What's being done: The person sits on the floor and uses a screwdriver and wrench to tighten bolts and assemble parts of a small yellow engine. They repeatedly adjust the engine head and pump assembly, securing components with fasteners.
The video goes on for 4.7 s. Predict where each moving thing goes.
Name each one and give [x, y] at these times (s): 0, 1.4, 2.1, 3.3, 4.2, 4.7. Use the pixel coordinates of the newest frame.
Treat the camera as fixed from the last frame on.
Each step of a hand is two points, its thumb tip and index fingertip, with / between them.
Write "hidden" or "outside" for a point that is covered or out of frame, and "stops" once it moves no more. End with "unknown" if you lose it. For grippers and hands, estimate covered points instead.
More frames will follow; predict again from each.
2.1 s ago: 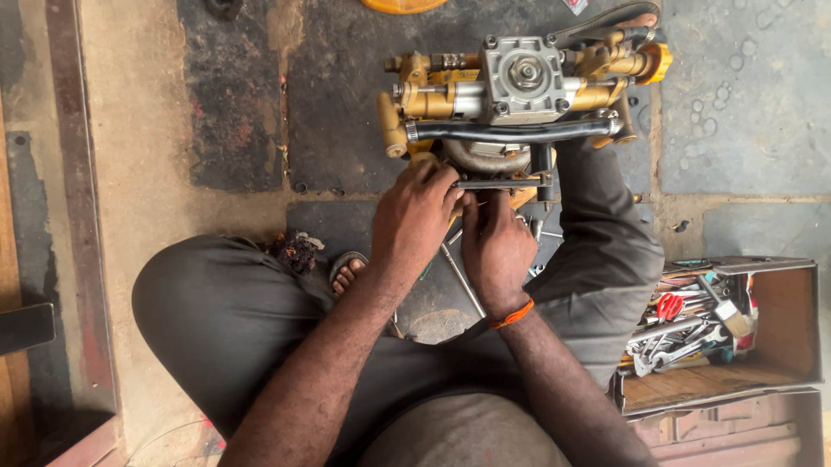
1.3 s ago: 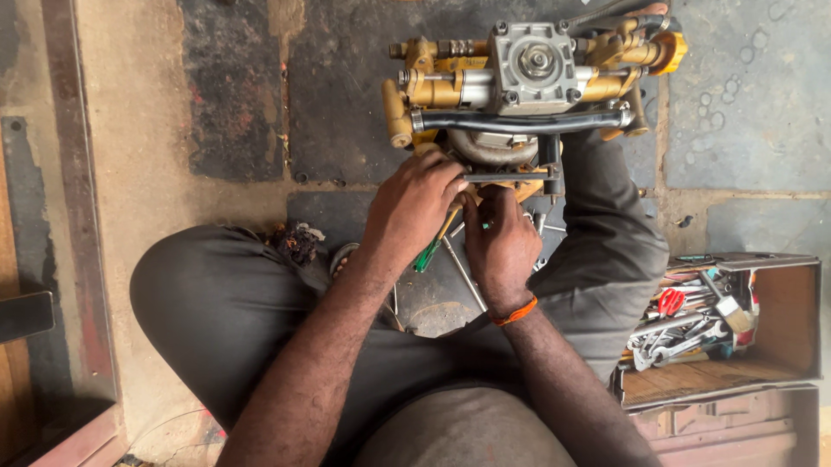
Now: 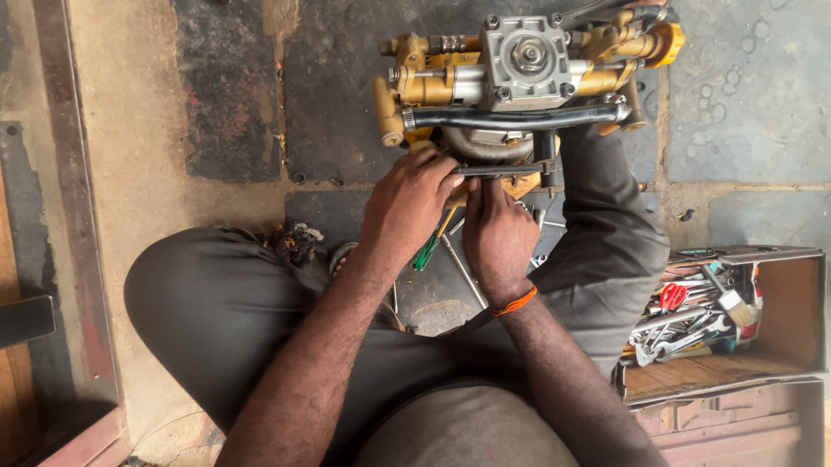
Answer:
yellow engine with pump assembly: [513, 97] [511, 98] [501, 98] [477, 96] [485, 90] [485, 90]
left hand: [458, 180]/[452, 169] [458, 179]/[452, 170] [457, 184]/[448, 162] [472, 139]/[407, 66] [389, 16]/[392, 27] outside/[400, 12]
right hand: [472, 182]/[480, 191] [471, 186]/[484, 193] [490, 198]/[505, 202] [523, 149]/[537, 134] [542, 130]/[542, 142] [544, 126]/[545, 132]

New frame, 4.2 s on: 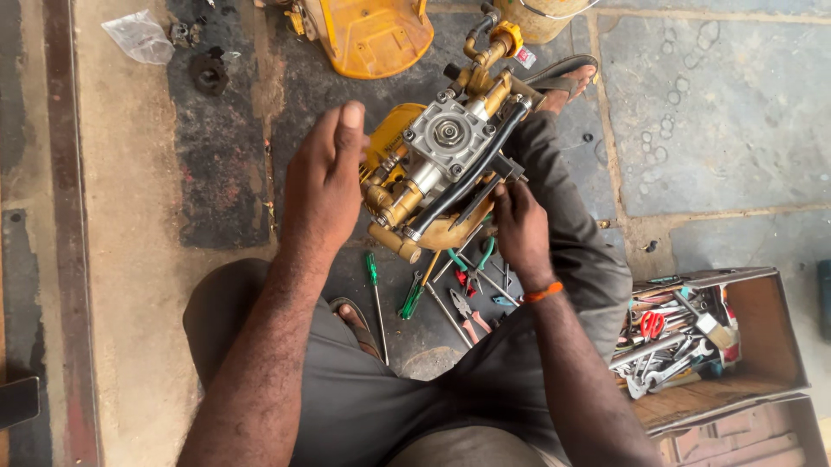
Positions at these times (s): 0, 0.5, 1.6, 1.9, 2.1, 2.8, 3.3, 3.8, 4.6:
left hand: [352, 112]/[358, 115] [347, 99]/[364, 103] [330, 99]/[352, 104] [325, 102]/[350, 105] [320, 101]/[347, 103] [325, 104]/[349, 108] [357, 108]/[361, 113] [440, 176]/[403, 139] [437, 169]/[406, 143]

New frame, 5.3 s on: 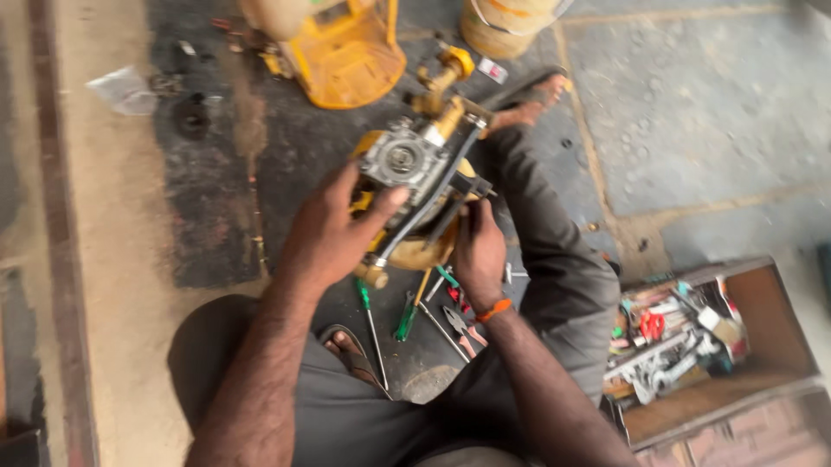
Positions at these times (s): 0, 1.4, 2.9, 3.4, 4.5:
yellow engine with pump assembly: [409, 182] [400, 199] [400, 199] [400, 199] [402, 191]
T-handle socket wrench: [444, 332] [444, 332] [442, 341] [550, 323] [552, 333]
left hand: [402, 190]/[377, 165] [257, 452]/[171, 407] [305, 392]/[260, 369] [521, 325]/[511, 312] [387, 237]/[348, 142]
right hand: [463, 206]/[464, 206] [461, 270]/[467, 264] [455, 316]/[451, 312] [580, 371]/[568, 306] [622, 369]/[604, 356]

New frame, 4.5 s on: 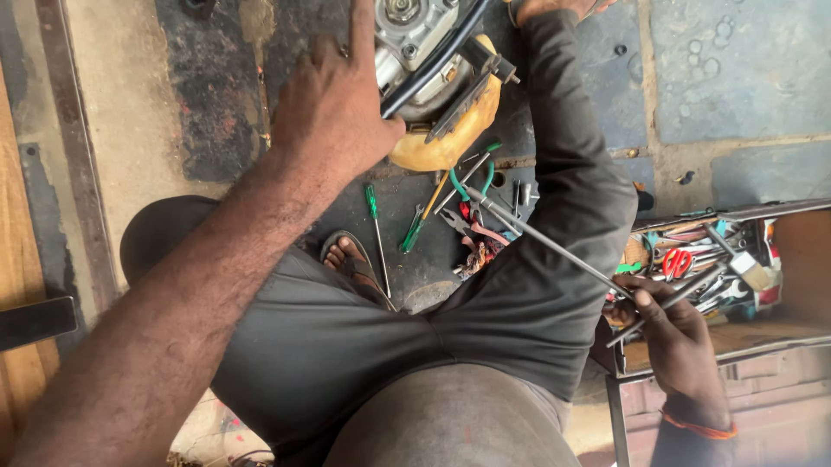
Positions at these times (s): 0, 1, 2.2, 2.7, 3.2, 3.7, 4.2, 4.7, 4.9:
yellow engine with pump assembly: [415, 65] [428, 67] [427, 68] [427, 63] [425, 65] [433, 57] [436, 59] [441, 51] [435, 57]
T-handle socket wrench: [571, 257] [562, 213] [571, 225] [555, 209] [566, 228] [549, 219] [558, 235] [549, 229] [543, 243]
left hand: [396, 124]/outside [456, 60]/outside [458, 61]/outside [460, 62]/outside [459, 69]/outside [460, 59]/outside [461, 62]/outside [468, 52]/outside [460, 45]/outside
right hand: [643, 298]/[625, 285] [638, 267]/[626, 251] [682, 254]/[641, 264] [645, 271]/[651, 237] [637, 261]/[614, 284] [622, 273]/[678, 253] [603, 285]/[645, 274] [616, 271]/[598, 279] [627, 283]/[585, 288]

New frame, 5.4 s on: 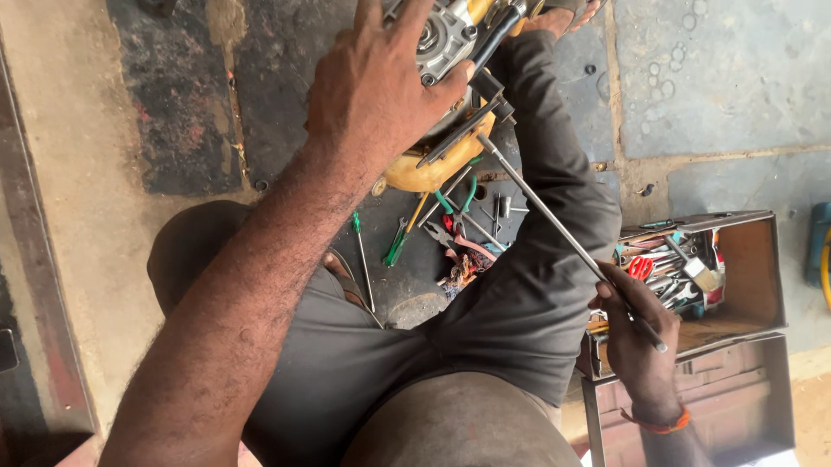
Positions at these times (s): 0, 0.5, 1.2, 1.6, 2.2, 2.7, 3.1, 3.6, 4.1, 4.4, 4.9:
T-handle socket wrench: [556, 223] [551, 220] [560, 216] [559, 227] [561, 220] [550, 218] [545, 219] [547, 227] [519, 255] [520, 248] [511, 247]
left hand: [460, 73]/outside [470, 71]/outside [463, 78]/outside [464, 84]/outside [464, 83]/outside [462, 82]/outside [459, 86]/[420, 3] [462, 88]/[432, 0] [459, 76]/[417, 1] stops
right hand: [602, 286]/[602, 264] [600, 287]/[602, 268] [610, 287]/[629, 271] [622, 264]/[601, 284] [620, 290]/[620, 267] [594, 277]/[598, 253] [592, 280]/[601, 273] [595, 286]/[586, 281] [556, 313]/[564, 297] [562, 309]/[569, 294] [550, 312]/[559, 298]

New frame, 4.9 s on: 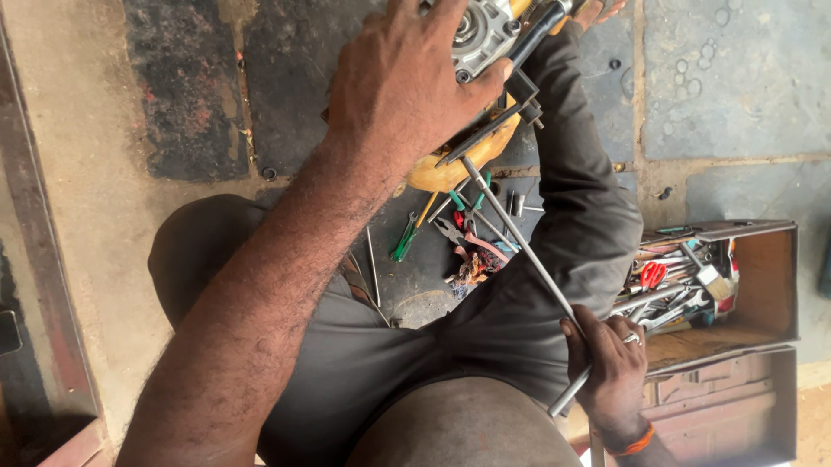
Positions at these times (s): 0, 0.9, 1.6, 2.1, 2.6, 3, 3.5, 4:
T-handle socket wrench: [527, 250] [535, 254] [536, 254] [507, 212] hidden hidden hidden hidden
left hand: [495, 67]/outside [497, 70]/[448, 8] [494, 70]/outside unknown
right hand: [565, 320]/[575, 306] [574, 316]/[584, 301] [580, 325]/[593, 309] [503, 246]/[500, 220] [461, 227]/[451, 210] [549, 186]/[553, 175] [604, 193]/[621, 179] [605, 189]/[624, 177]

